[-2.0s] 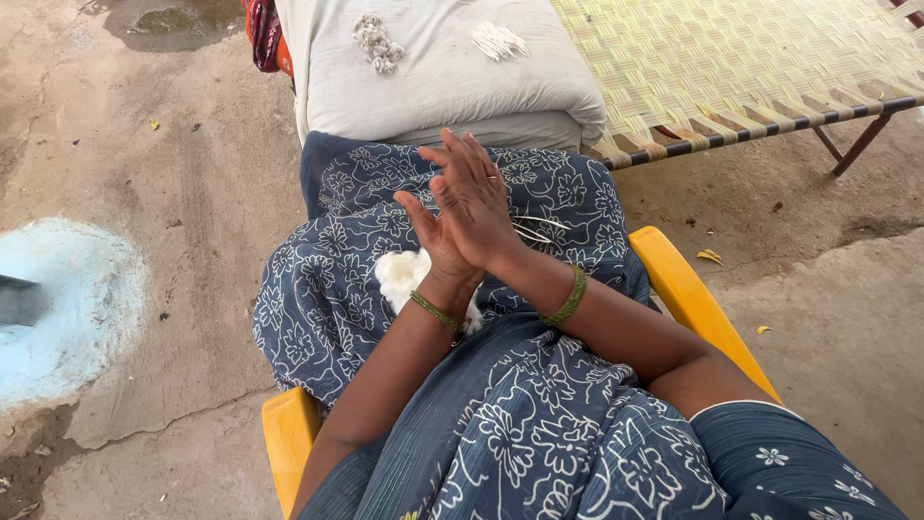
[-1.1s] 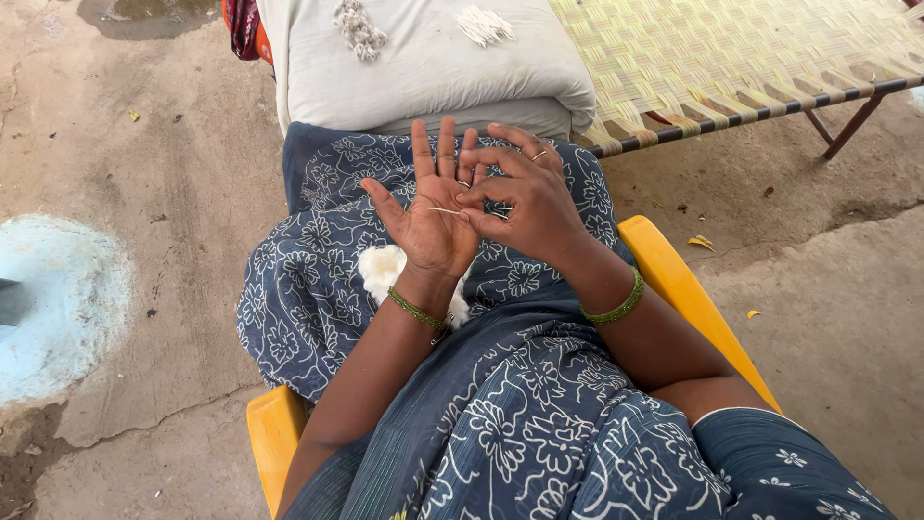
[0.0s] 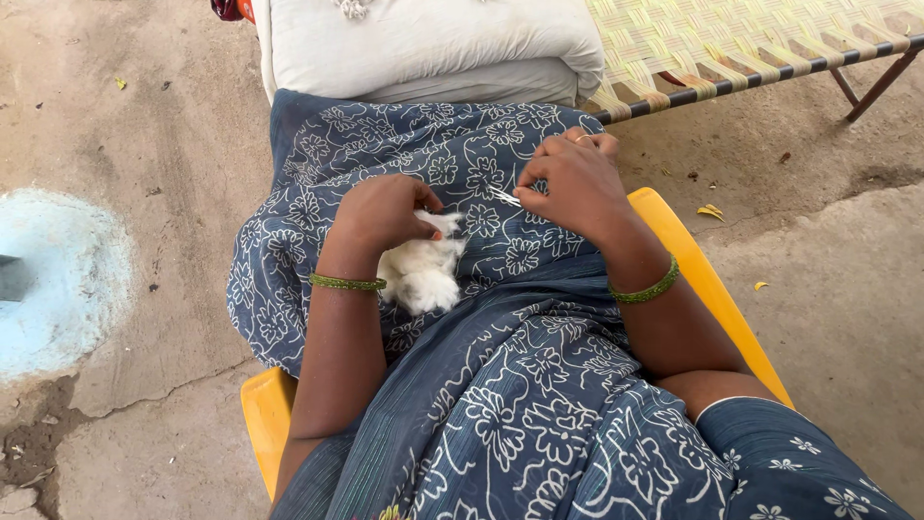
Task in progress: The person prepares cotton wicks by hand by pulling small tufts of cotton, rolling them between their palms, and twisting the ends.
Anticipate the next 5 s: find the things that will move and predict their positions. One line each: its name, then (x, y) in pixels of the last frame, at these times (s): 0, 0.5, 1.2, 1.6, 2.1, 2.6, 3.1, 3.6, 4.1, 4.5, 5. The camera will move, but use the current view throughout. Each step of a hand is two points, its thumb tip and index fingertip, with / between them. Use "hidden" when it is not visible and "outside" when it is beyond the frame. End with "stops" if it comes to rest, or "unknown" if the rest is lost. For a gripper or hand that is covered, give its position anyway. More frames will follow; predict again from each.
fluffy white cotton wad: (423, 269) (428, 273) (438, 289) (434, 280) stops
white cotton wick piece: hidden (459, 219) (508, 160) (501, 166) (509, 164) (505, 179) (507, 164) (500, 150) (446, 220) (443, 214) (450, 226)
left hand: (438, 239)/(436, 204) (456, 229)/(445, 218) (492, 278)/(483, 233) (461, 243)/(477, 236) (478, 289)/(497, 198) (496, 182)/(497, 158) (502, 178)/(505, 150) (492, 155)/(486, 150) (443, 228)/(445, 216) (433, 228)/(437, 226) (443, 234)/(440, 222)
right hand: (520, 199)/(524, 197) (464, 219)/(465, 216) (519, 164)/(514, 162) (513, 169)/(507, 171) (519, 166)/(513, 167) (512, 183)/(503, 181) (517, 174)/(529, 147) (509, 164)/(514, 148) (465, 220)/(460, 212) (456, 243)/(449, 196) (456, 231)/(458, 220)

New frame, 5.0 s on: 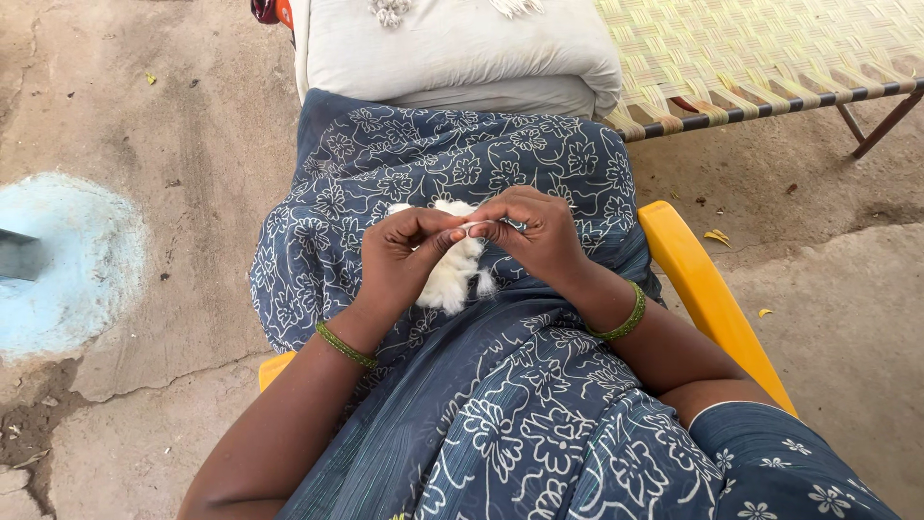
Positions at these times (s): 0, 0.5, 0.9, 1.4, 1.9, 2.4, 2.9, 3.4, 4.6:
white cotton wick piece: (468, 227) (460, 220) (468, 216) (462, 222) (459, 224) (464, 228) (462, 222) (519, 169) hidden
left hand: (461, 235)/(459, 223) (446, 223)/(449, 222) (446, 220)/(448, 219) (449, 226)/(450, 223) (443, 221)/(443, 224) (439, 216)/(442, 222) (434, 203)/(445, 204) (483, 145)/(494, 155) (404, 159)/(464, 90)
right hand: (474, 232)/(477, 222) (475, 228)/(473, 217) (468, 245)/(469, 208) (471, 231)/(475, 221) (469, 233)/(467, 221) (465, 236)/(465, 223) (470, 232)/(476, 222) (531, 187)/(543, 175) (457, 163)/(439, 96)

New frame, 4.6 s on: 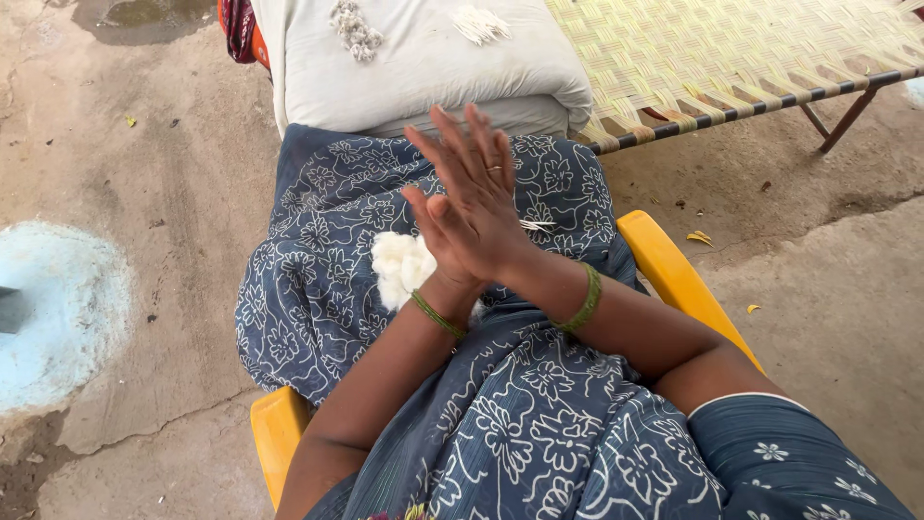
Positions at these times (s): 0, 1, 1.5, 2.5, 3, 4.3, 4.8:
fluffy white cotton wad: (403, 267) (403, 267) (403, 267) (403, 267) (403, 267) (471, 318) (492, 285)
white cotton wick piece: hidden (469, 185) (463, 225) (484, 209) (500, 187) hidden hidden
left hand: (393, 187)/(448, 117) (381, 182)/(469, 135) (372, 182)/(471, 127) (388, 186)/(472, 142) (420, 161)/(482, 110) (515, 317)/(495, 289) (528, 237)/(508, 191)
right hand: (447, 190)/(425, 126) (518, 119)/(495, 128) (475, 236)/(477, 211) (511, 154)/(496, 153) (513, 202)/(521, 194) (550, 185)/(549, 182) (539, 197)/(532, 178)

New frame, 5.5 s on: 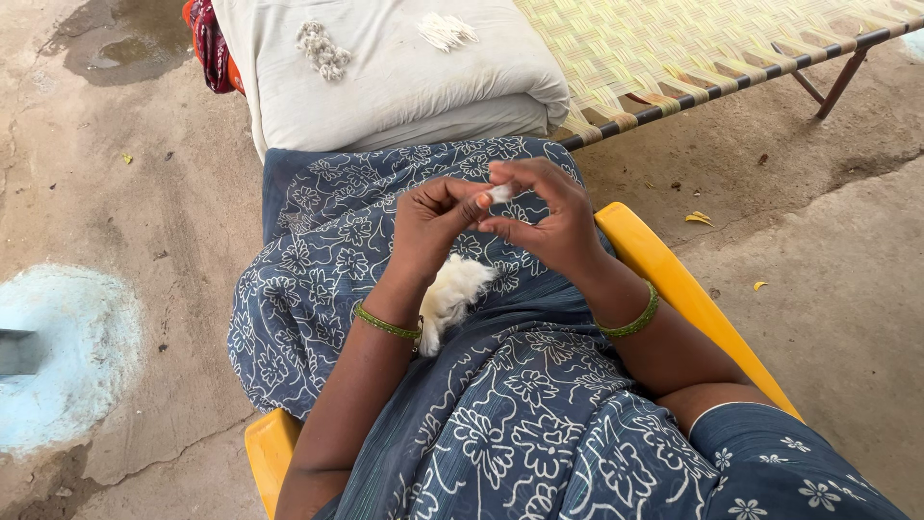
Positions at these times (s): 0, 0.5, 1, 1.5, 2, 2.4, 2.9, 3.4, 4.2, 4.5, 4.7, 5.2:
white cotton wick piece: (500, 194) (497, 199) (499, 202) (413, 149) (433, 158) (502, 196) (510, 198) (510, 199) (501, 199) (499, 197) (498, 195) (491, 195)
left hand: (484, 195)/(485, 196) (481, 192)/(479, 202) (481, 192)/(485, 200) (390, 146)/(402, 154) (412, 153)/(420, 165) (491, 195)/(497, 198) (491, 200)/(493, 193) (494, 199)/(496, 195) (480, 191)/(481, 194) (475, 187)/(476, 194) (474, 185)/(475, 190) (469, 182)/(471, 186)
right hand: (492, 217)/(498, 177) (504, 204)/(507, 193) (512, 200)/(514, 200) (473, 285)/(470, 276) (476, 318)/(451, 254) (498, 209)/(507, 188) (521, 215)/(526, 187) (515, 203)/(528, 194) (510, 208)/(527, 199) (511, 207)/(526, 196) (513, 205)/(518, 190) (504, 207)/(503, 193)

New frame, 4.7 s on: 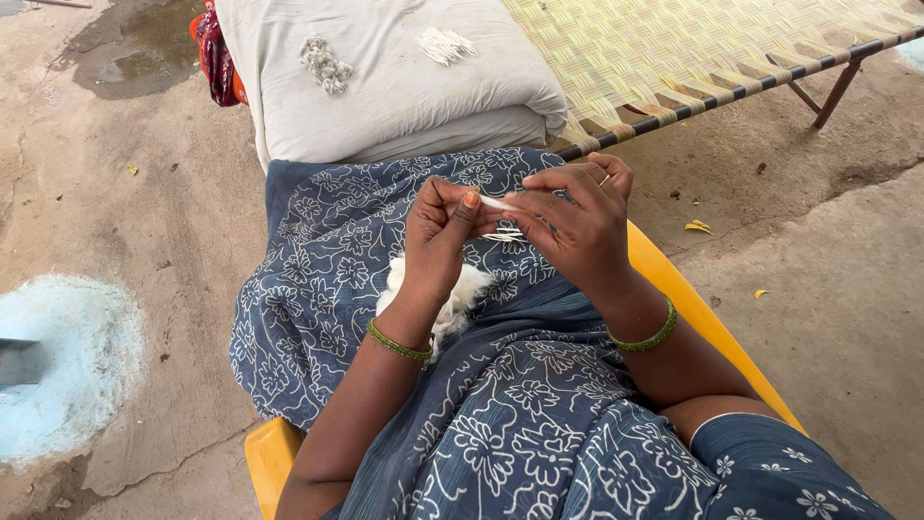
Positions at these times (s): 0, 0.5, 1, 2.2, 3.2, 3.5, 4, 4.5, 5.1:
white cotton wick piece: (495, 204) (488, 204) (488, 199) (488, 194) (489, 207) (490, 207) (456, 230) (433, 247) (421, 218)
left hand: (471, 193)/(472, 199) (466, 191)/(469, 195) (485, 207)/(472, 176) (482, 199)/(466, 168) (472, 200)/(477, 202) (470, 198)/(477, 201) (389, 192)/(453, 182) (333, 220)/(400, 146) (353, 218)/(438, 159)
right hand: (509, 213)/(514, 198) (501, 215)/(500, 202) (503, 210)/(507, 201) (497, 214)/(503, 197) (502, 214)/(512, 212) (504, 213)/(514, 213) (476, 242)/(486, 234) (470, 264)/(455, 190) (388, 140)/(384, 126)

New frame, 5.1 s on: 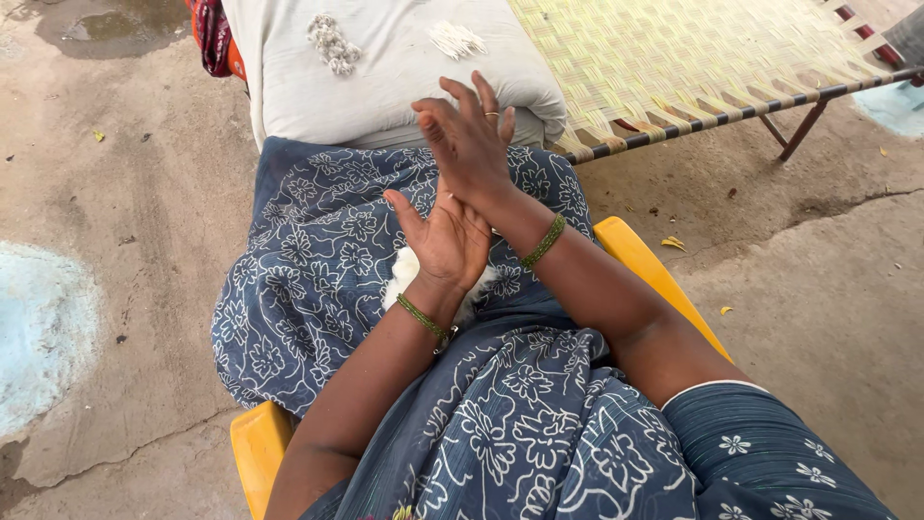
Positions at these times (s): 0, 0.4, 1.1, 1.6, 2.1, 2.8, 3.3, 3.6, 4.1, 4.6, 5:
fluffy white cotton wad: (411, 277) (411, 277) (411, 277) (411, 277) (411, 277) (411, 277) (449, 287) (460, 277) (461, 288) (456, 293) (453, 288)
white cotton wick piece: (448, 204) (441, 186) hidden hidden (486, 208) (508, 226) (509, 227) (515, 219) hidden hidden hidden
small white cotton tuft: hidden hidden hidden hidden hidden hidden hidden hidden (477, 239) (492, 224) (513, 205)
left hand: (381, 197)/(467, 149) (360, 190)/(447, 138) (379, 203)/(444, 143) (393, 196)/(468, 165) (398, 195)/(477, 166) (439, 150)/(448, 136) (442, 243)/(438, 231) (462, 220)/(474, 196) (475, 249)/(488, 185) (481, 255)/(478, 246) (485, 236)/(477, 214)
right hand: (427, 122)/(416, 109) (455, 187)/(459, 171) (418, 185)/(406, 150) (420, 174)/(440, 206) (507, 102)/(481, 135) (526, 215)/(531, 216) (515, 236)/(523, 230) (519, 229)/(528, 220) (483, 242)/(481, 233) (496, 224)/(496, 218) (517, 212)/(515, 194)

